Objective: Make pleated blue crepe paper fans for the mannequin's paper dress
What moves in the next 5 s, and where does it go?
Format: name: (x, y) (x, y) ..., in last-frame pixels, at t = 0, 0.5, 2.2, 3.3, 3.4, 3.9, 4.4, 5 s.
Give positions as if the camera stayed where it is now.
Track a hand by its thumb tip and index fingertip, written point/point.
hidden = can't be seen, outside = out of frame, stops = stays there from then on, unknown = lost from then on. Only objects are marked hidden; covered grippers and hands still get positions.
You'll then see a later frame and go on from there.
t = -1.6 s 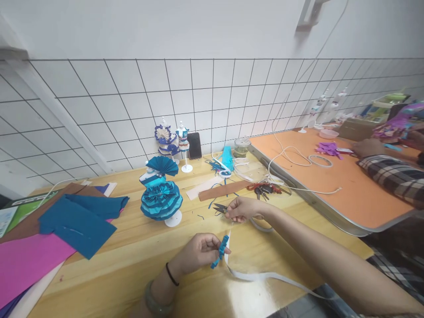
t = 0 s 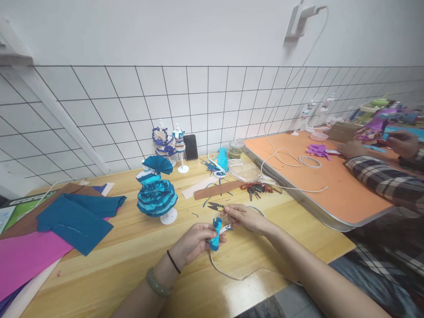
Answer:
small pleated blue crepe paper fan: (216, 233) (212, 233) hidden (193, 200) (192, 200) (193, 202) (194, 204) (192, 207)
long white tape backing strip: (233, 277) (237, 278) hidden (101, 276) stops
right hand: (226, 208)/(224, 218) (233, 201)/(233, 206) (232, 225)/(228, 221) (238, 239)/(232, 239) (238, 238)/(232, 238) (237, 229)/(231, 231) (232, 221)/(226, 223) (229, 218)/(229, 223)

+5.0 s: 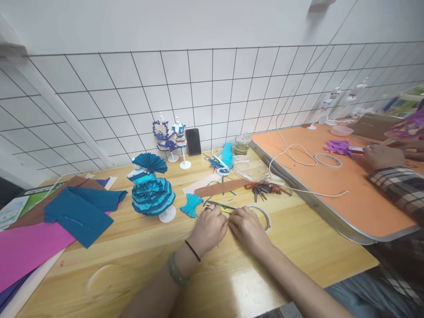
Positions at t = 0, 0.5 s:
left hand: (226, 222)/(225, 227) (212, 213)/(217, 219)

